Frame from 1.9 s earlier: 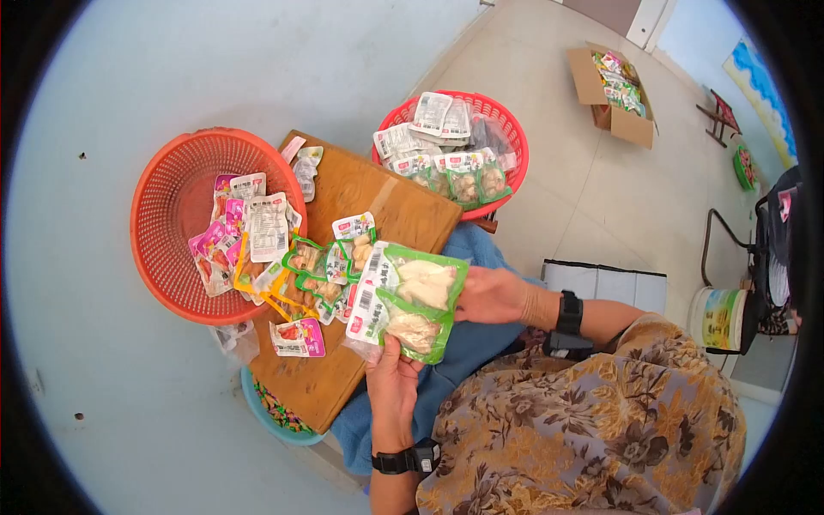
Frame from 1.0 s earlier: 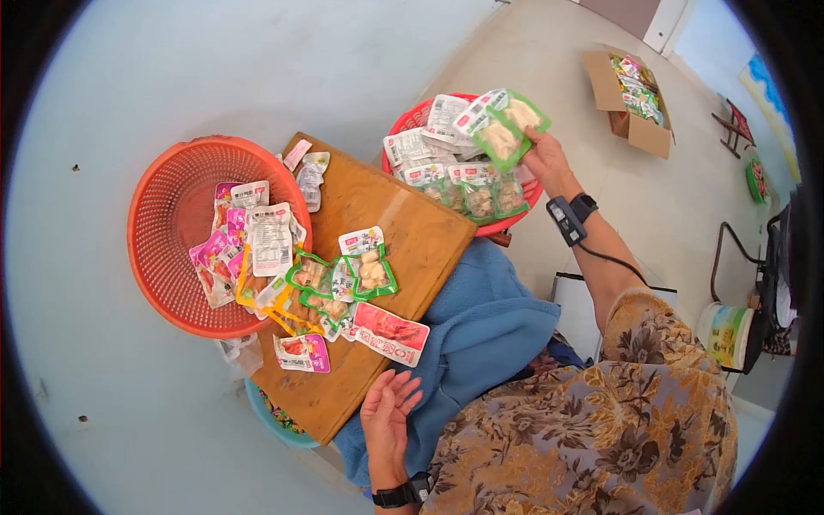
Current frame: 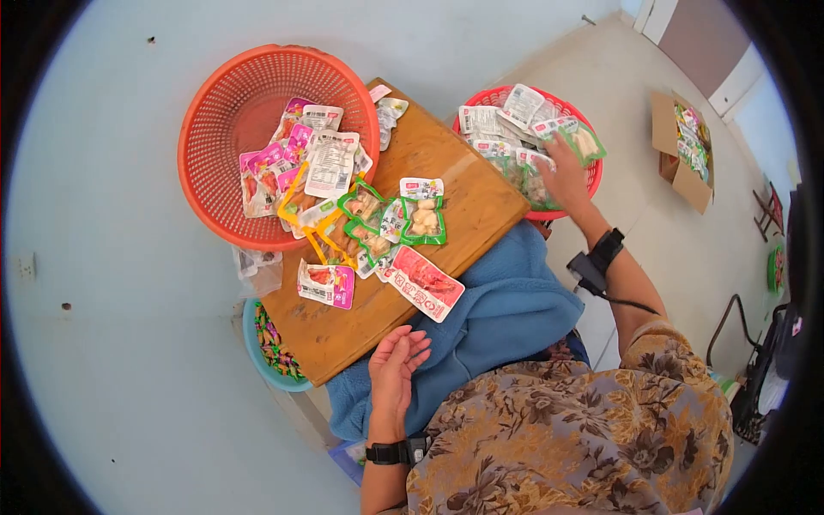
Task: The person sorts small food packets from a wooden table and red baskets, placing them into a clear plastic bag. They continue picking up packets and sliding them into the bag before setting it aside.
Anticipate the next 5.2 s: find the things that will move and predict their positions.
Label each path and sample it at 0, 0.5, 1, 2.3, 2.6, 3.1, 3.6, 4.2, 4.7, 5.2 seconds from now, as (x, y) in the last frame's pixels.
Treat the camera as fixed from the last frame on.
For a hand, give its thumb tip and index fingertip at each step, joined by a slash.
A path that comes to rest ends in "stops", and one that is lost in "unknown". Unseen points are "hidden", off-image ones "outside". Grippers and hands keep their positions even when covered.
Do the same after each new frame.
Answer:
red and white snack packet: (425, 283) (415, 278) (401, 261) (404, 246) (405, 245) (404, 247) (417, 259) stops
clear plastic zip bag: hidden hidden hidden (247, 261) (239, 247) (158, 292) (319, 335) (378, 361) (359, 367) (391, 368)
right hand: (539, 161)/(545, 142) (437, 318)/(413, 282) (429, 288)/(402, 264) (412, 260)/(406, 223) (412, 259)/(406, 222) (414, 260)/(409, 224) (355, 300)/(347, 287) (380, 320)/(380, 313) (415, 326)/(418, 318) (410, 306)/(416, 311)

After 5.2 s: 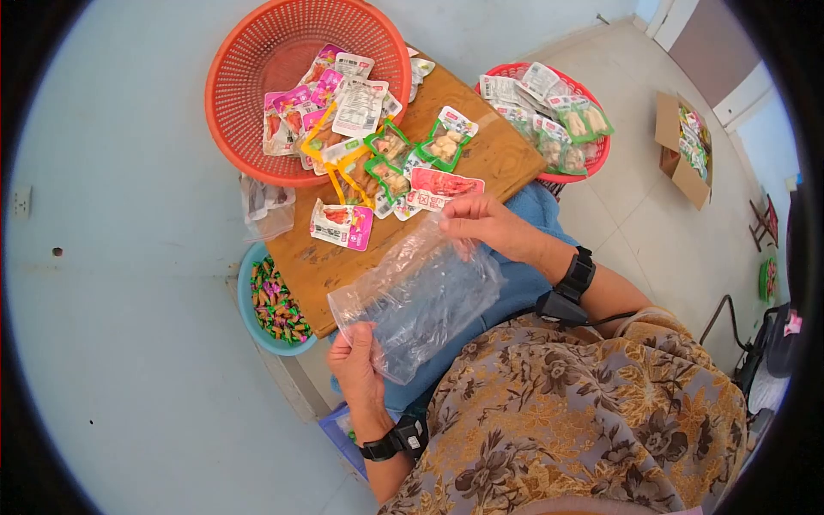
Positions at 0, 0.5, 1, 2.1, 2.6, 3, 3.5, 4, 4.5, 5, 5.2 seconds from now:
clear plastic zip bag: (415, 296) (418, 295) (370, 306) (349, 289) (348, 291) (352, 312) (354, 300) (355, 302) (352, 293) (353, 285) (355, 284)
left hand: (360, 323)/(367, 325) (357, 326)/(367, 320) (321, 351)/(321, 350) (389, 317)/(376, 316) (388, 320)/(376, 323) (325, 337)/(324, 342) (358, 333)/(351, 335) (359, 327)/(345, 323) (350, 316)/(345, 310) (355, 306)/(349, 301) (357, 304)/(351, 299)
right hand: (442, 225)/(446, 233) (445, 207)/(447, 214) (415, 204)/(417, 200) (380, 290)/(365, 305) (382, 305)/(364, 309) (399, 301)/(380, 288) (378, 287)/(369, 260) (373, 282)/(380, 282) (446, 176)/(441, 163) (467, 134)/(441, 116) (461, 138)/(427, 120)

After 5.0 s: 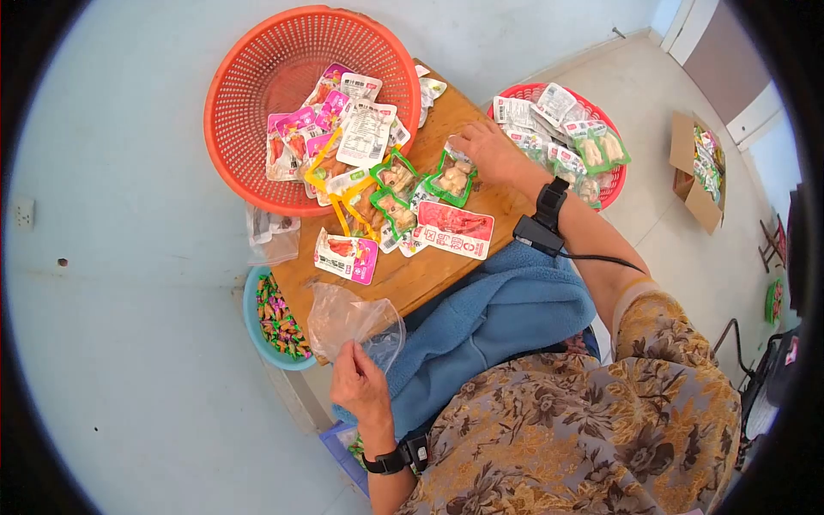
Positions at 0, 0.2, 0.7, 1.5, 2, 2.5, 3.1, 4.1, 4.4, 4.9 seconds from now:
clear plastic zip bag: (355, 327) (357, 326) (355, 326) (343, 327) (332, 330) (316, 322) (339, 320) stops
green and white snack packet: (455, 176) (452, 177) (473, 168) (408, 327) (386, 330) (364, 326) (356, 339) (340, 323) (327, 329) (315, 344)
left hand: (356, 347)/(350, 343) (358, 345)/(352, 340) (359, 343)/(353, 338) (374, 332)/(367, 328) (372, 333)/(363, 329) (368, 336)/(358, 329) (389, 330)/(380, 318) (387, 331)/(379, 322) (390, 333)/(383, 323) (372, 336)/(364, 327)
right hand: (478, 166)/(452, 145) (471, 170)/(436, 150) (496, 168)/(483, 155) (429, 309)/(417, 302) (415, 314)/(402, 307) (401, 323)/(384, 310) (398, 329)/(377, 315) (367, 319)/(364, 318) (364, 320)/(359, 317) (416, 271)/(410, 262)

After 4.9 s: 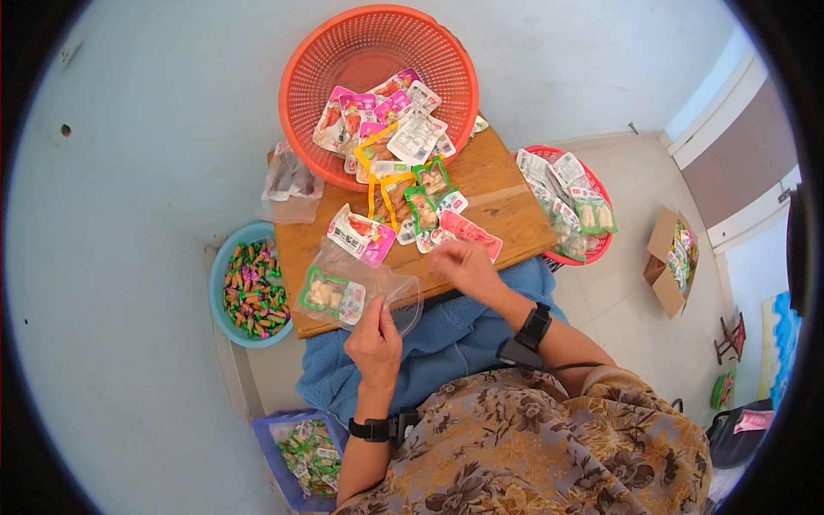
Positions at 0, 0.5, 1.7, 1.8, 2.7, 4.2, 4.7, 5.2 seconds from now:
green and white snack packet: (439, 184) (437, 183) (458, 282) (459, 282) (456, 290) (352, 265) (354, 263) (358, 261)
left hand: (384, 308)/(379, 297) (390, 314)/(383, 300) (387, 307)/(382, 299) (387, 306)/(382, 299) (391, 311)/(385, 302) (400, 320)/(397, 311) (391, 316)/(386, 305) (396, 323)/(387, 309)
right hand: (436, 262)/(431, 253) (444, 206)/(459, 175) (489, 287)/(485, 269) (495, 283)/(492, 263) (467, 290)/(463, 286) (361, 272)/(357, 270) (394, 304)/(383, 296) (437, 226)/(438, 210)

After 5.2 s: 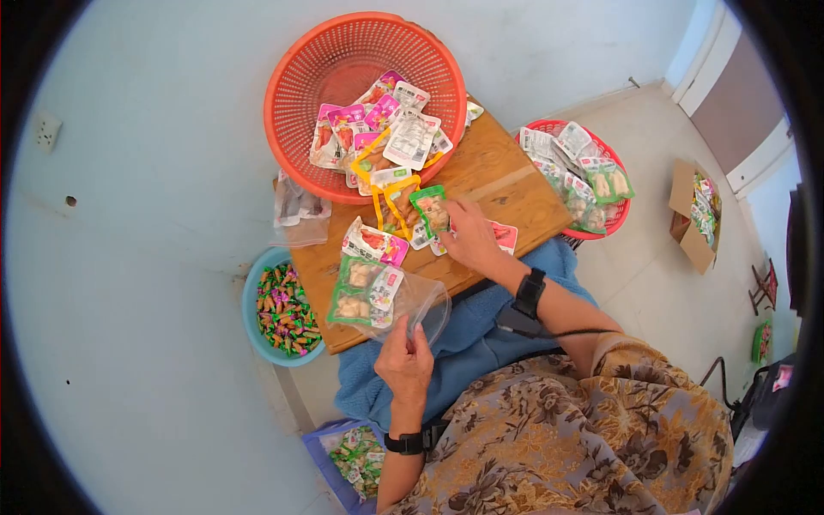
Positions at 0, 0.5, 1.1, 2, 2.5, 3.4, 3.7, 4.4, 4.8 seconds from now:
clear plastic zip bag: (386, 300) (387, 301) (383, 301) (371, 306) (367, 310) (371, 307) (366, 303) stops
green and white snack packet: (359, 308) (360, 309) (358, 313) (341, 315) hidden hidden hidden hidden hidden
green and white snack packet: (371, 277) (370, 277) (368, 282) (352, 284) (349, 286) (356, 280) stops
green and white snack packet: (433, 215) (431, 210) (472, 246) (406, 313) (363, 316) (342, 311) stops
left hand: (417, 330)/(406, 318) (418, 335)/(409, 328) (409, 326)/(405, 321) (408, 328)/(403, 322) (411, 328)/(404, 321) (380, 311)/(368, 284) (398, 312)/(378, 288) (405, 304)/(392, 286) (402, 303)/(392, 287)
right hand: (444, 227)/(442, 211) (441, 236)/(441, 202) (494, 243)/(483, 231) (428, 323)/(413, 308) (376, 323)/(361, 308) (366, 310)/(355, 298) (400, 325)/(389, 318) (363, 187)/(376, 139) (381, 177)/(383, 147)

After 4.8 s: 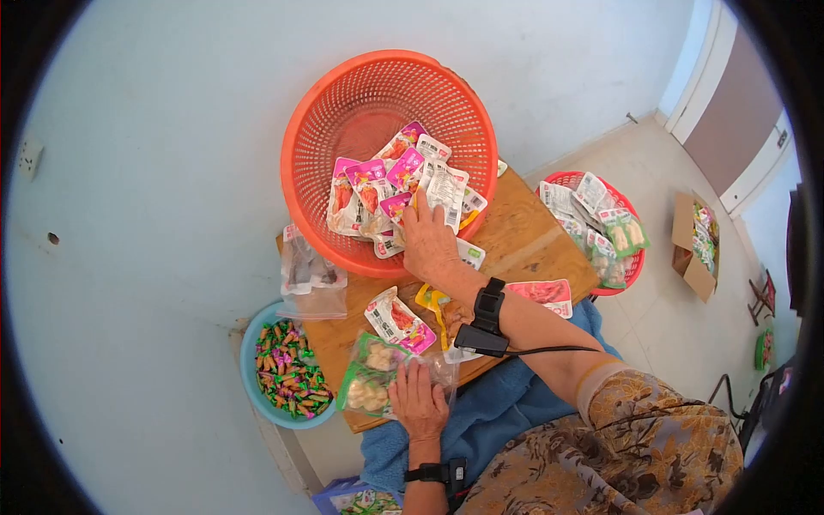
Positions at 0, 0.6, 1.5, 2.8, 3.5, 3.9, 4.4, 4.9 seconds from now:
green and white snack packet: (384, 357) (383, 355) (386, 356) (385, 357) (398, 352) stops
green and white snack packet: (369, 394) (371, 394) (372, 395) (373, 396) (389, 388) stops
bunch of white and yellow snack packets: (443, 197) (443, 194) (498, 287) (479, 300) stops
large orange plastic basket: (389, 164) (389, 164) (389, 164) (386, 164) (385, 155) (389, 151) (400, 150) (400, 150)
left hand: (437, 383)/(424, 366) (437, 383)/(424, 366) (437, 382)/(424, 364) (442, 382)/(429, 366) (456, 379)/(430, 366) stops
right hand: (410, 247)/(412, 212) (482, 216)/(471, 190) (533, 262)/(520, 251) (458, 210)/(453, 197) (455, 193)/(450, 185) (448, 184)/(445, 174) (487, 155)/(485, 154) (479, 171)/(474, 173)

